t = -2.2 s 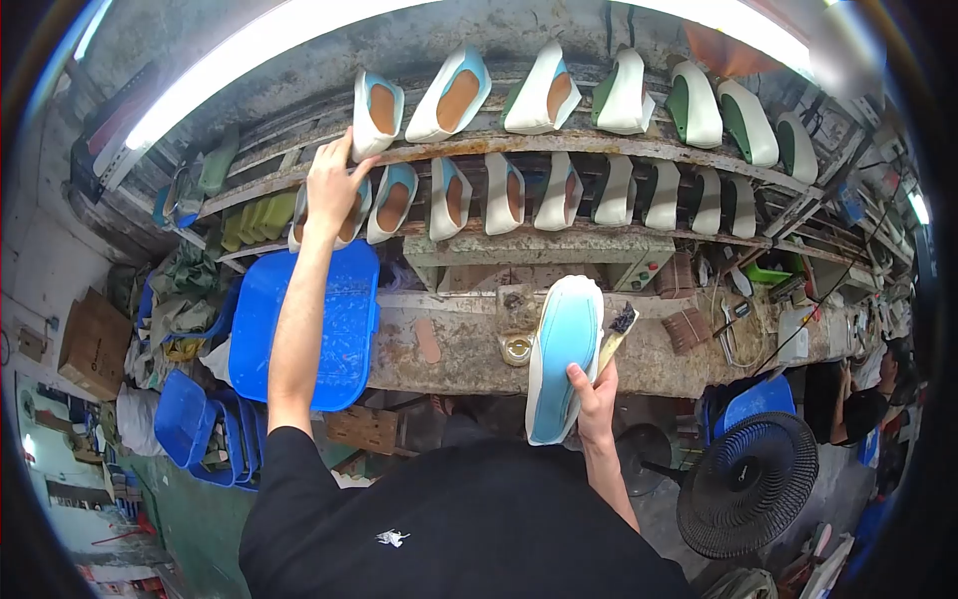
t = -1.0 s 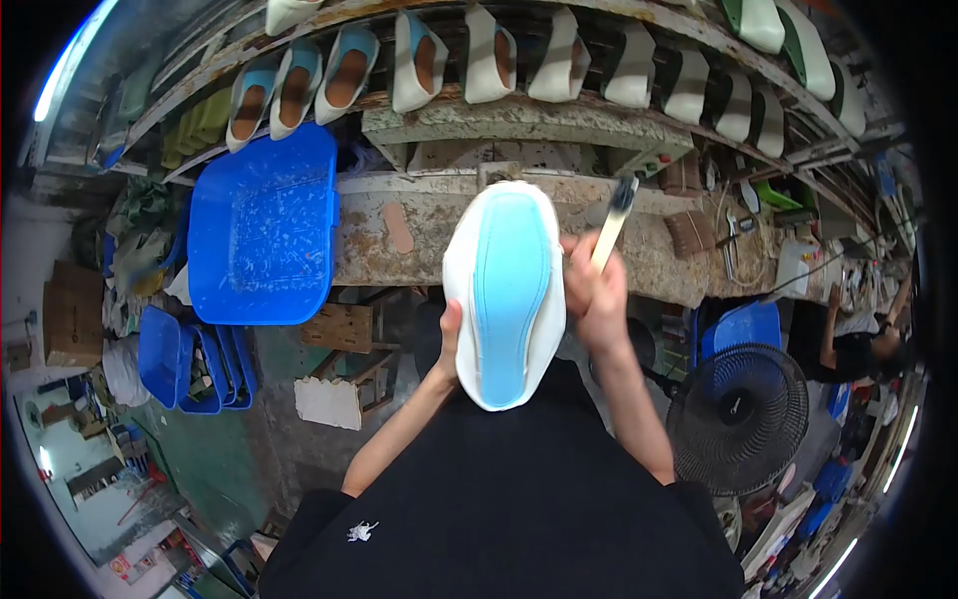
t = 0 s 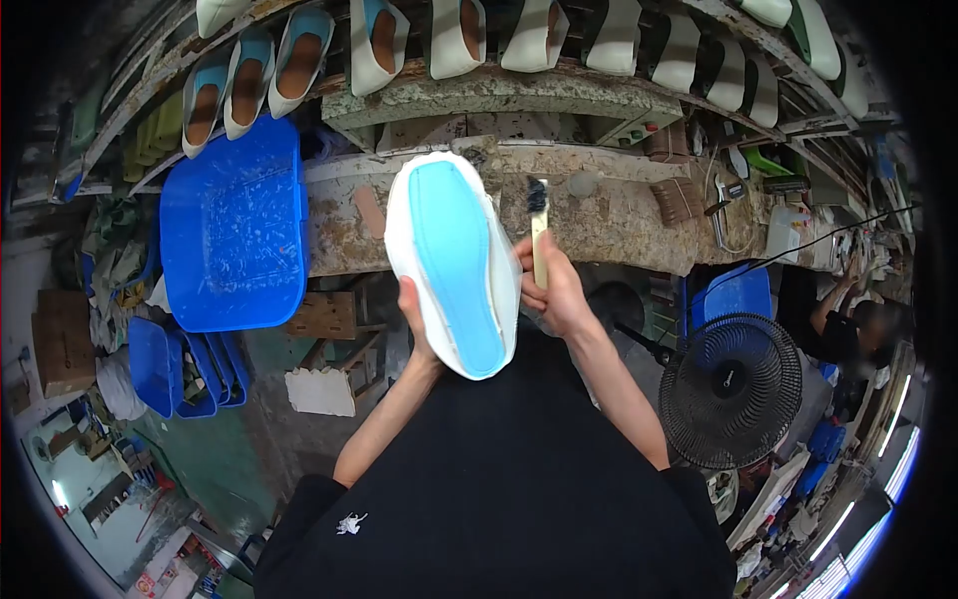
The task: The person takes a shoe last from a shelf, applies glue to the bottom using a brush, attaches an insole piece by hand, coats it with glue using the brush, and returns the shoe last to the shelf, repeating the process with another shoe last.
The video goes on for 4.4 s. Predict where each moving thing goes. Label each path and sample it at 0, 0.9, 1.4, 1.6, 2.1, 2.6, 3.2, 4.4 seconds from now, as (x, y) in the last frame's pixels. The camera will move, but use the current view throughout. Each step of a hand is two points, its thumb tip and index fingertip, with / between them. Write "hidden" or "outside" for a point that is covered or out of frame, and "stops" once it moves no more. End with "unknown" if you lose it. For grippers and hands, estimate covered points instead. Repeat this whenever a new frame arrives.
shoe last with white upper and light blue bottom: (454, 265) (365, 276) (364, 273) (364, 272) (363, 269) (431, 228) (396, 225) (344, 196)
glue brush with cream handle: (539, 234) (491, 217) (484, 220) (485, 221) (493, 232) (463, 154) (397, 152) (413, 250)
left hand: (398, 278)/(443, 247) (306, 293)/(358, 261) unknown
right hand: (542, 232)/(517, 261) (501, 227)/(506, 221) (495, 228)/(500, 224) (494, 230)/(499, 227) (498, 236)/(495, 243) (493, 182)/(469, 149) (458, 195)/(406, 149) (453, 278)/(413, 239)

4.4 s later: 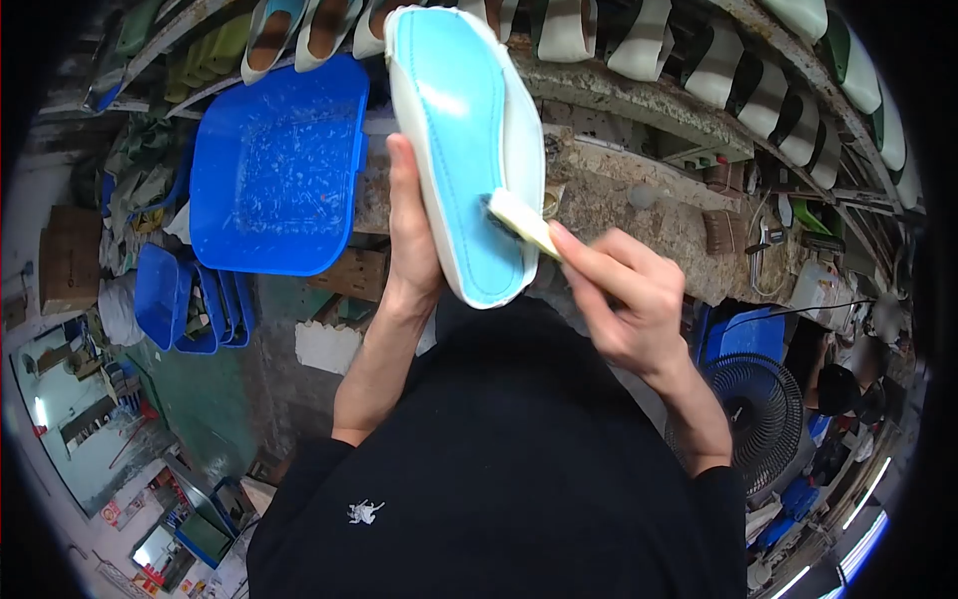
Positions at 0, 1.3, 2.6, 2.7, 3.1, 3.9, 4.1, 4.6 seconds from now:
shoe last with white upper and light blue bottom: (467, 156) (460, 195) (472, 189) (475, 191) (466, 198) (449, 220) stops
glue brush with cream handle: (542, 235) (517, 147) (581, 212) (541, 244) (533, 219) (548, 211) (548, 213) (565, 236)
left hand: (374, 141)/(464, 121) (385, 179)/(463, 154) (414, 187)/(456, 170) (415, 186)/(460, 171) (407, 191)/(455, 173) (396, 201)/(444, 188) (399, 198)/(451, 188) (396, 211)/(457, 202)
right hand: (572, 273)/(553, 225) (547, 179)/(531, 143) (605, 243)/(592, 213) (569, 262)/(556, 234) (555, 237)/(542, 212) (558, 223)/(555, 213) (557, 224)/(555, 213) (574, 231)/(564, 232)

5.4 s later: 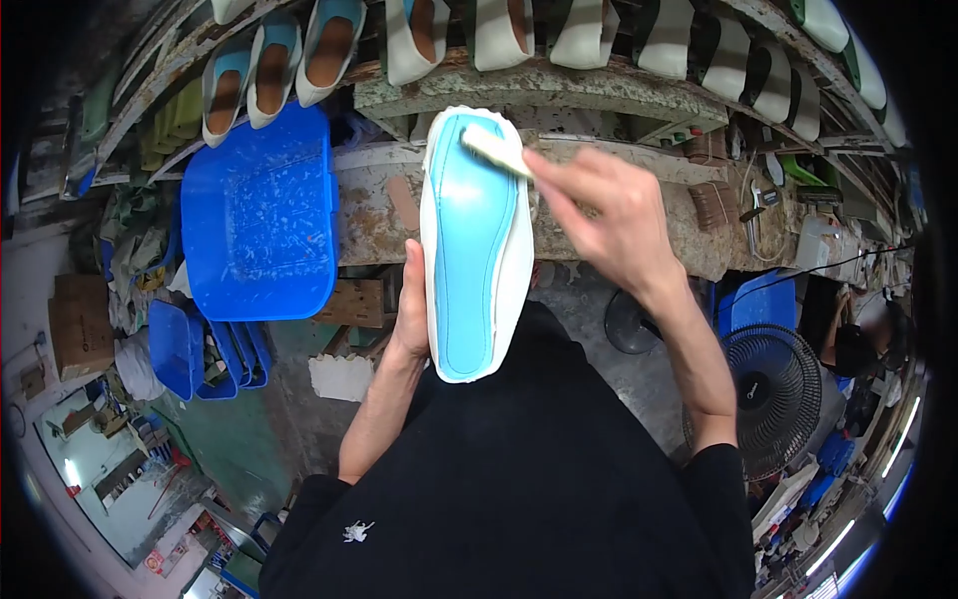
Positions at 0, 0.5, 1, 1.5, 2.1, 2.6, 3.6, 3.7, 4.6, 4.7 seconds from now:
shoe last with white upper and light blue bottom: (474, 243) (413, 222) (449, 237) (474, 248) (432, 204) (453, 223) (443, 255) (458, 261) (423, 257) (437, 264)
glue brush with cream handle: (516, 162) (477, 273) (482, 222) (496, 167) (526, 237) (537, 221) (506, 267) (479, 249) (517, 163) (533, 101)
left hand: (402, 240)/(477, 227) (341, 238)/(429, 201) (360, 249)/(445, 226) (373, 270)/(456, 228) (362, 277)/(395, 194) (375, 279)/(433, 220) (353, 245)/(443, 232) (361, 258)/(450, 239) (332, 291)/(419, 232) (347, 294)/(435, 235)
right hand: (551, 194)/(533, 164) (526, 289)/(488, 265) (530, 242)/(500, 210) (549, 194)/(528, 161) (560, 274)/(542, 234) (561, 254)/(555, 218) (562, 285)/(545, 256) (532, 268)/(511, 236) (567, 188)/(539, 150) (566, 115)/(544, 83)

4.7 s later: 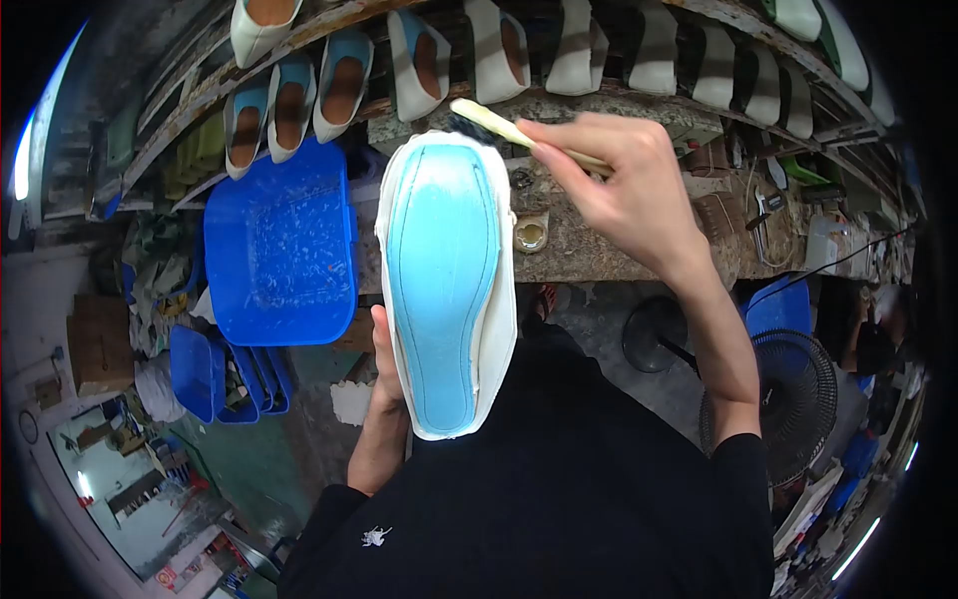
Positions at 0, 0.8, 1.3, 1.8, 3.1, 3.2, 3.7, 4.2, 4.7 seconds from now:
shoe last with white upper and light blue bottom: (446, 285) (451, 306) (471, 332) (453, 260) (448, 260) (472, 270) (499, 354) (364, 340) (300, 317)
glue brush with cream handle: (518, 136) (545, 179) (506, 210) (526, 289) (517, 285) (526, 223) (467, 274) (547, 237) (555, 242)
left hand: (367, 311)/(444, 260) (365, 295)/(444, 273) (383, 291)/(462, 282) (386, 258)/(451, 250) (398, 279)/(431, 245) (408, 290)/(454, 255) (436, 331)/(505, 366) (357, 343)/(388, 305) (271, 334)/(313, 308)
right hand: (547, 146)/(526, 120) (573, 182)/(553, 176) (548, 211)/(526, 202) (553, 302)/(543, 284) (542, 301)/(527, 275) (547, 240)/(536, 214) (497, 275)/(475, 266) (554, 244)/(556, 234) (456, 250)/(452, 232)

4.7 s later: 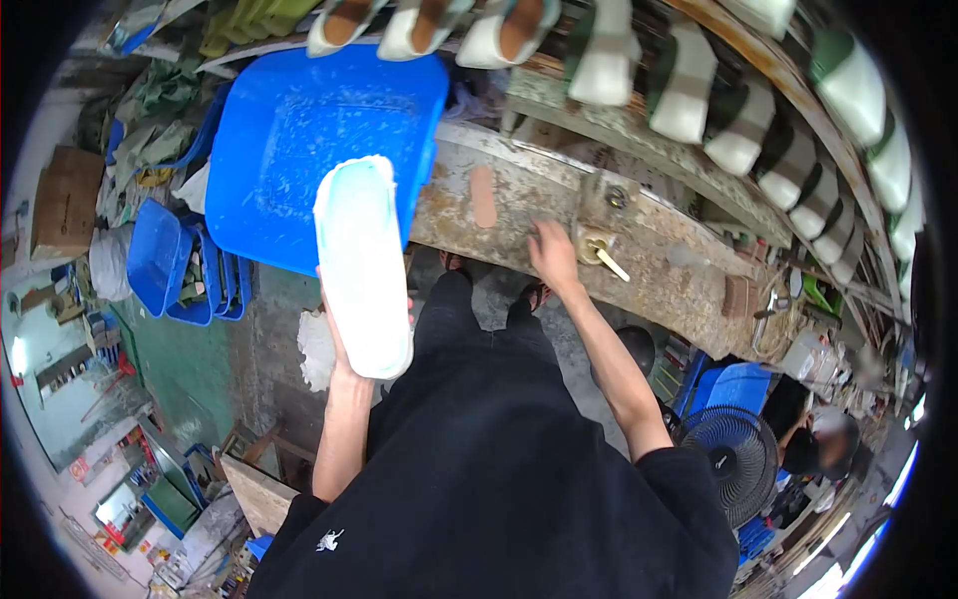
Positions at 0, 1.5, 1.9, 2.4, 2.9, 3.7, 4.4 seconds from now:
shoe last with white upper and light blue bottom: (364, 267) (692, 370) (710, 381) (648, 356) (590, 334) (523, 321) (536, 330)
brown insole piece: (482, 196) (678, 431) (682, 422) (676, 418) (565, 371) (515, 356) (525, 366)
left hand: (318, 278)/(383, 260) (669, 348)/(712, 332) (683, 369)/(725, 344) unknown
right hand: (533, 239)/(536, 219) (721, 422)/(736, 405) (674, 461)/(714, 417) (663, 464)/(703, 406) (661, 273)/(659, 265) (626, 300)/(626, 292) (619, 279)/(618, 275)

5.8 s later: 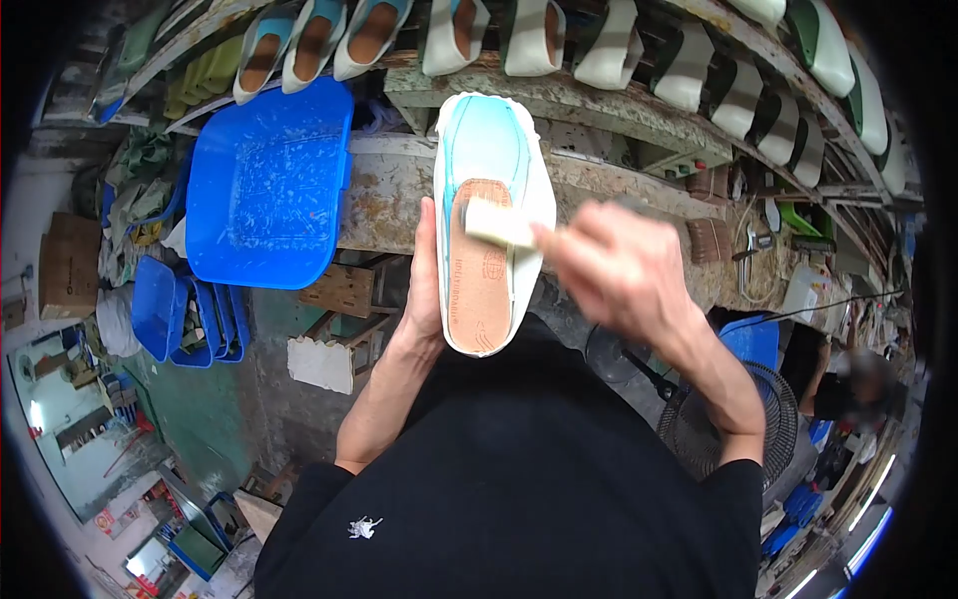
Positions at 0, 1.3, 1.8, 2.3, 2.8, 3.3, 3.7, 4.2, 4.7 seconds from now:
shoe last with white upper and light blue bottom: (491, 223) (434, 224) (431, 240) (427, 251) (383, 255) (279, 210) (151, 129) outside outside
glue brush with cream handle: (524, 232) (472, 314) (458, 390) (456, 396) (389, 350) (254, 323) (184, 200) (499, 274) (530, 225)
brown insole piece: (481, 267) (425, 283) (426, 294) (422, 302) (373, 308) (276, 263) (149, 168) outside outside
left hand: (415, 200)/(501, 192) (327, 224)/(439, 196) (330, 240)/(435, 209) (327, 255)/(425, 223) (279, 255)/(378, 221) (204, 218)/(271, 197) (113, 125)/(171, 85) outside (128, 90)/(135, 81)
right hand: (563, 255)/(544, 233) (518, 311)/(494, 308) (495, 391)/(485, 382) (487, 399)/(477, 398) (422, 358)/(407, 352) (270, 333)/(248, 326) (187, 216)/(191, 221) (501, 301)/(503, 290) (544, 227)/(544, 225)

